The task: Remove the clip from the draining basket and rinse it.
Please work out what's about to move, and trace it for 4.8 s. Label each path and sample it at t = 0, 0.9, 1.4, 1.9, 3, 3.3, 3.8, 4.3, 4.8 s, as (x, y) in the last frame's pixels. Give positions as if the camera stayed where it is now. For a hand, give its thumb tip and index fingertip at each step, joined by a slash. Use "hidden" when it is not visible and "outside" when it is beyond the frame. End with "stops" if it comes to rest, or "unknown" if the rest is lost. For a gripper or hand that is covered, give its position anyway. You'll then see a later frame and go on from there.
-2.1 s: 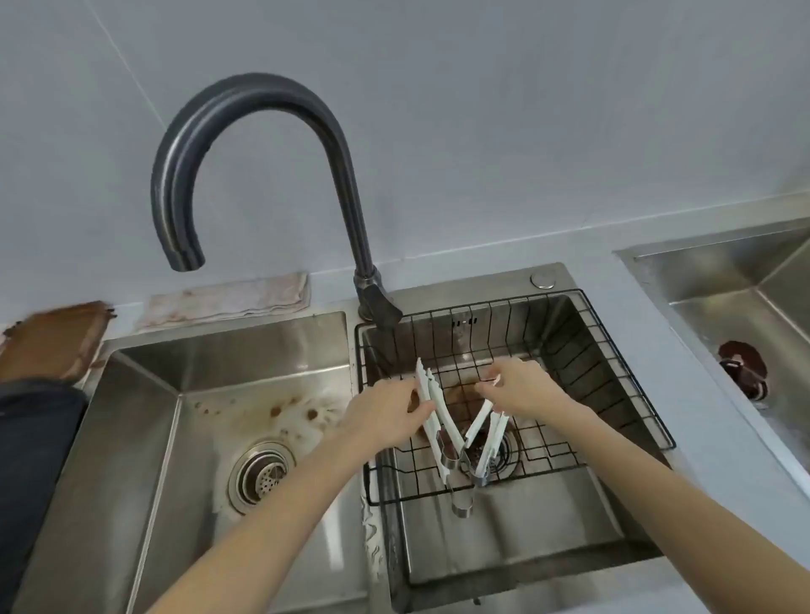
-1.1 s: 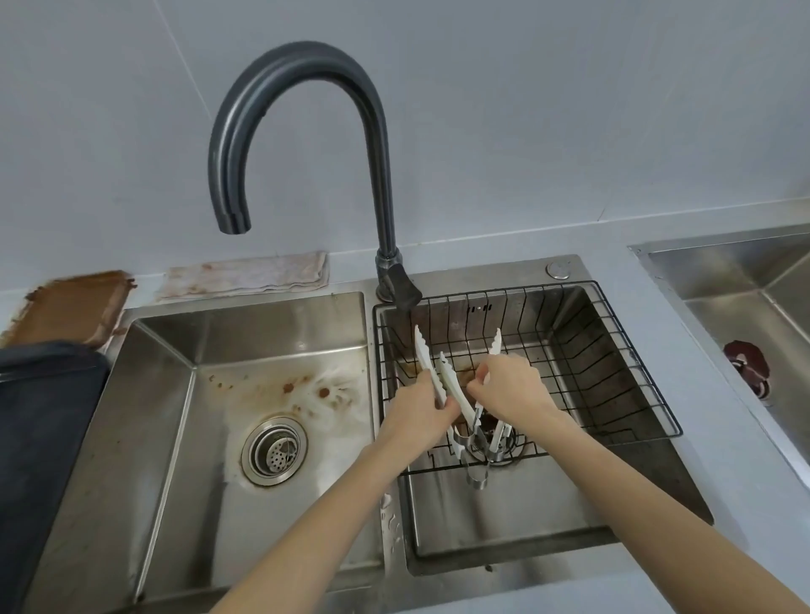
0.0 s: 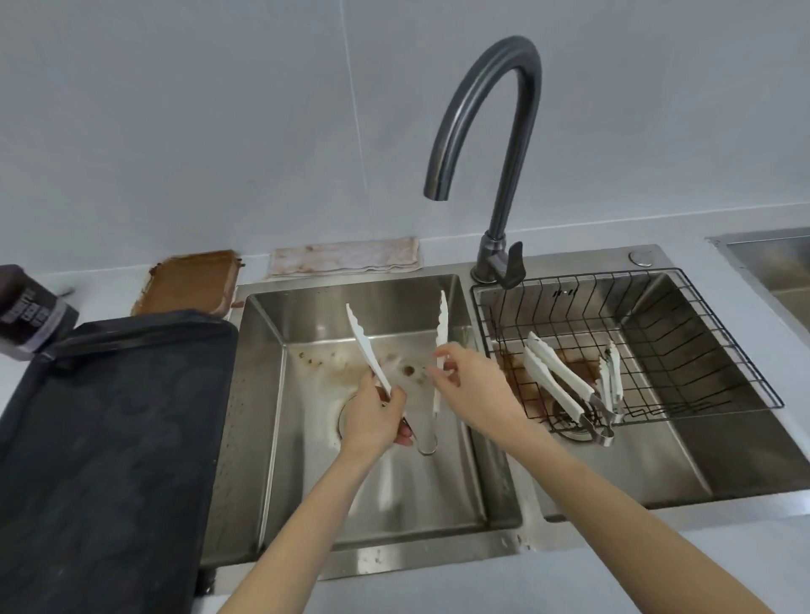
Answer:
white tongs with steel hinge: (408, 370) (384, 346) (384, 349) (389, 351) (404, 353) (390, 362) (401, 359) (396, 363) (387, 350)
left hand: (394, 383)/(392, 378) (368, 360)/(370, 353) (370, 364)/(372, 357) (374, 363)/(376, 361) (397, 360)/(388, 343) (368, 377)/(384, 378) (386, 378)/(400, 389) (378, 385)/(388, 397) (372, 347)/(372, 340)
right hand: (433, 354)/(435, 340) (512, 250)/(512, 250) (517, 258)/(516, 258) (517, 263)/(520, 252) (422, 324)/(416, 315) (419, 290)/(412, 290) (425, 279)/(414, 296) (423, 276)/(422, 279) (428, 288)/(417, 290)

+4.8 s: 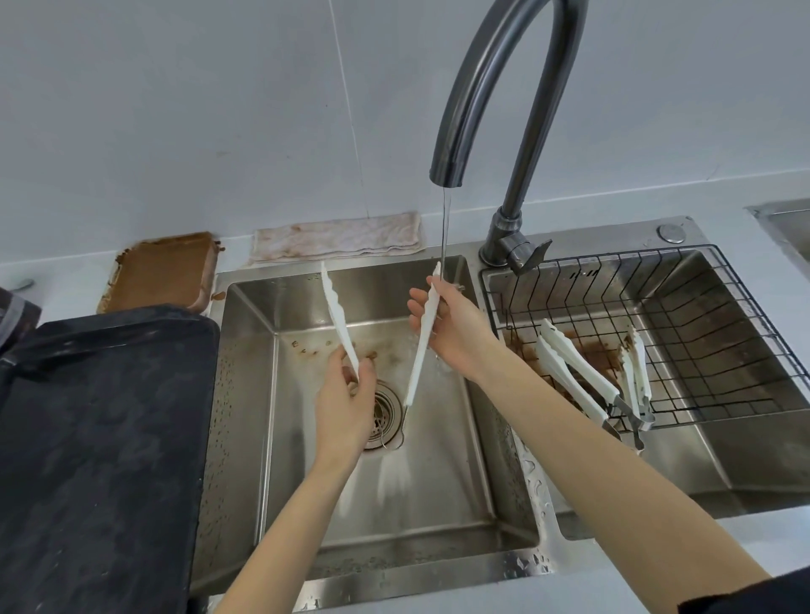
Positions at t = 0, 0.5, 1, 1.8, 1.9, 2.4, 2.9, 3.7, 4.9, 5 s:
white tongs with steel hinge: (386, 354) (413, 341) (400, 358) (487, 368) (490, 361) (475, 322) (478, 317) (458, 328) (468, 369) (465, 369)
left hand: (368, 354)/(368, 344) (413, 363)/(403, 348) (382, 369)/(387, 361) (459, 336)/(459, 327) (462, 329)/(460, 322) (448, 306)/(453, 305) (446, 308)/(451, 299) (425, 275)/(434, 282) (421, 275)/(440, 287) (410, 287)/(427, 287)
right hand: (431, 280)/(419, 282) (452, 270)/(434, 281) (432, 294)/(430, 256) (493, 253)/(496, 235) (496, 249)/(497, 233) (484, 223)/(488, 217) (460, 205)/(462, 195) (494, 236)/(481, 269) (516, 301)/(487, 308) (502, 292)/(484, 298)

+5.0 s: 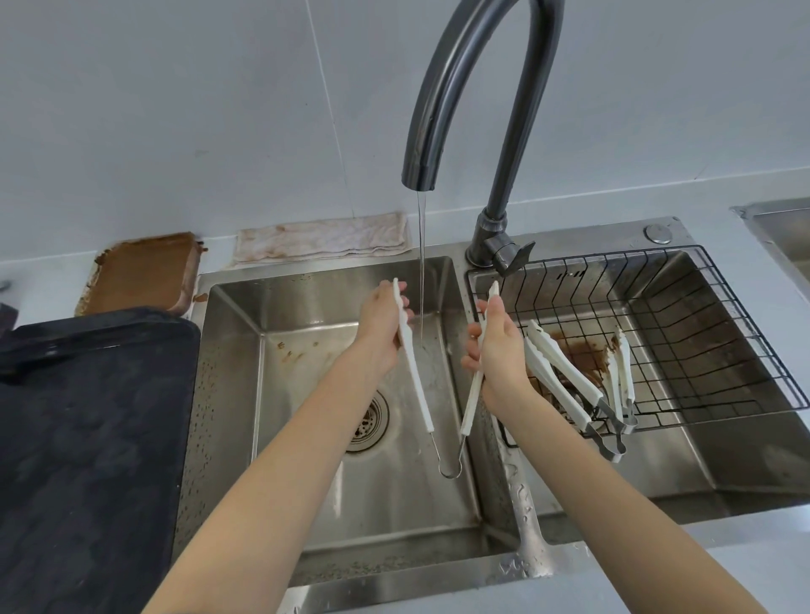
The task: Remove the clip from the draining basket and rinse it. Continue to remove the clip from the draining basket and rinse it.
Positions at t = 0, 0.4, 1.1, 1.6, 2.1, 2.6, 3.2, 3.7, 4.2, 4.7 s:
white tongs with steel hinge: (445, 373) (427, 353) (386, 367) (392, 415) (394, 432) stops
white tongs with steel hinge: (591, 375) (591, 375) (591, 375) (591, 375) (591, 375) (591, 375) (591, 375) (591, 375) (591, 381) (585, 358)
left hand: (393, 290)/(409, 289) (367, 303)/(389, 304) (368, 385)/(367, 372) (371, 422)/(367, 415) (375, 437)/(385, 429) (374, 415)/(376, 412) (443, 368)/(428, 329) (586, 379)/(568, 362) (614, 393)/(585, 421) (581, 381)/(558, 374)
right hand: (485, 295)/(467, 301) (404, 272)/(416, 256) (395, 325)/(412, 314) (412, 398)/(419, 388) (409, 435)/(399, 418) (406, 413)/(410, 401) (478, 350)/(484, 321) (628, 362)/(625, 344) (617, 371)/(615, 381) (605, 351)/(620, 330)

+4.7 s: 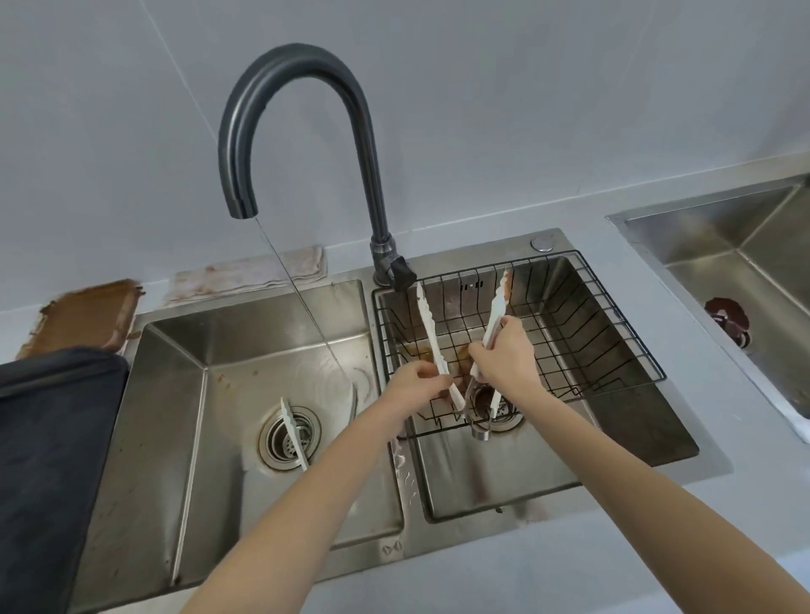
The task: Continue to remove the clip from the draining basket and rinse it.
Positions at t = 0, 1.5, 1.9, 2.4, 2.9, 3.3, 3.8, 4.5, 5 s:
white tongs with steel hinge: (466, 354) (364, 355) (368, 358) (345, 336) (333, 368) (310, 391) (313, 402) (316, 410) (268, 368)
left hand: (451, 373)/(442, 371) (324, 304)/(329, 315) (324, 327)/(335, 334) (319, 326)/(331, 320) (290, 359)/(304, 353) (262, 405)/(272, 394) (262, 419)/(266, 407) (250, 376)/(247, 362) (222, 286)/(213, 267)
right hand: (472, 345)/(490, 327) (376, 369)/(367, 372) (366, 346)/(366, 326) (311, 320)/(333, 286) (303, 330)/(296, 336) (290, 325)/(279, 329) (310, 326)/(294, 340) (331, 317)/(308, 335) (294, 320)/(307, 298)

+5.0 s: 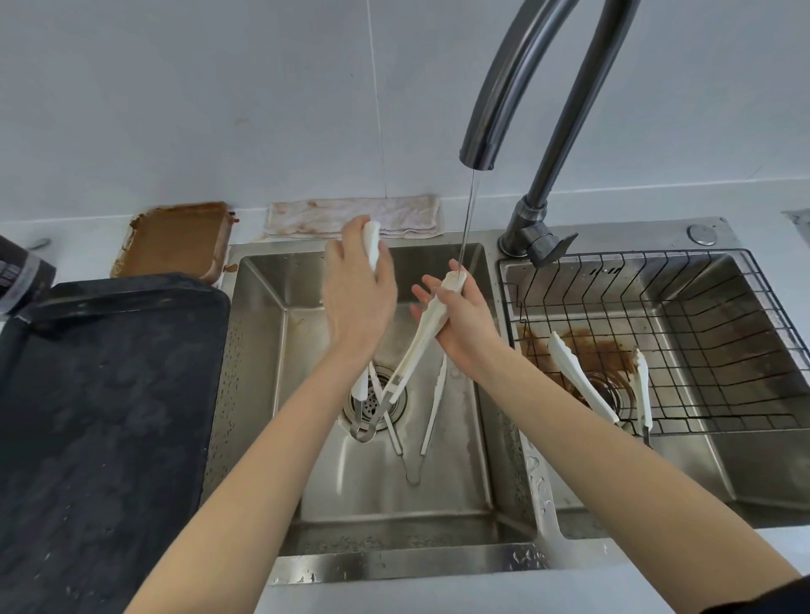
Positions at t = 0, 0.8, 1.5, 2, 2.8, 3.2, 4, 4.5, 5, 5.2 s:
white tongs with steel hinge: (395, 335) (400, 298) (406, 281) (419, 277) (446, 327) (464, 342) (416, 426) (412, 437) (409, 427) (408, 426)
left hand: (379, 240)/(363, 213) (455, 177)/(444, 182) (445, 160)/(443, 153) (400, 157)/(421, 146) (430, 239)/(433, 213) (455, 261)/(467, 232) (387, 410)/(371, 377) (383, 428)/(371, 402) (375, 401)/(380, 395) (382, 388)/(381, 374)
right hand: (434, 287)/(442, 261) (434, 292)/(427, 284) (420, 264)/(422, 245) (443, 248)/(432, 248) (463, 322)/(444, 330) (459, 345)/(442, 353) (441, 415)/(435, 421) (436, 422)/(440, 425) (437, 408)/(442, 404) (440, 391)/(443, 381)

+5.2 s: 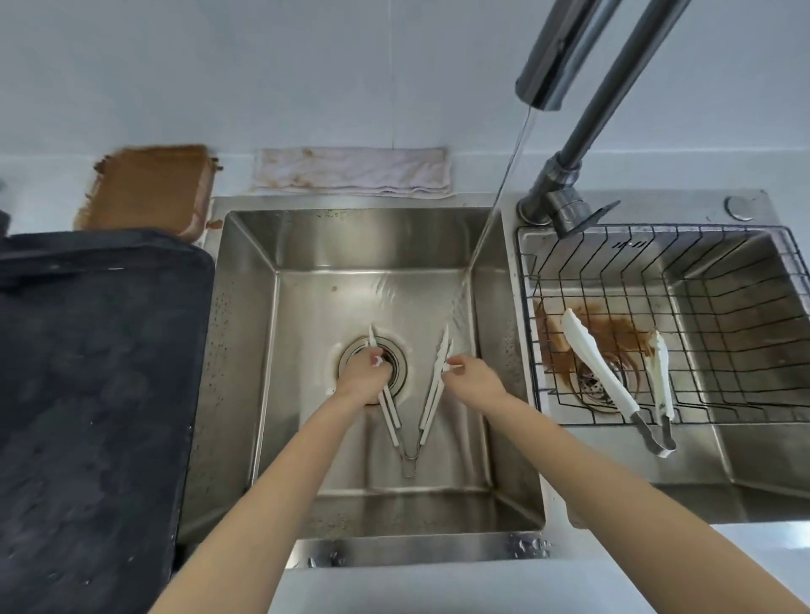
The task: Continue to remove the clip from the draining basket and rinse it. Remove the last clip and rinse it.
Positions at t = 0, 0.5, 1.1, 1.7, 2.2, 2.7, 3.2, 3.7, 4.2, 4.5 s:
white tongs with steel hinge: (630, 380) (630, 380) (628, 381) (614, 377) (583, 333) (499, 310) (488, 305) (494, 289) (484, 319) (485, 326)
left hand: (384, 364)/(382, 348) (489, 319)/(487, 300) (626, 359)/(599, 356) (615, 381)/(610, 373) (560, 350)/(555, 329) (483, 337)/(488, 324) (478, 333)/(482, 327) (471, 302)/(481, 294) (464, 337)/(473, 335) (467, 347)/(474, 342)
right hand: (445, 369)/(447, 357) (537, 326)/(526, 304) (678, 357)/(672, 342) (652, 365)/(653, 362) (634, 317)/(655, 257) (519, 283)/(540, 228) (493, 272)/(504, 230) (498, 258)/(506, 210) (482, 288)/(478, 243) (485, 302)/(480, 254)

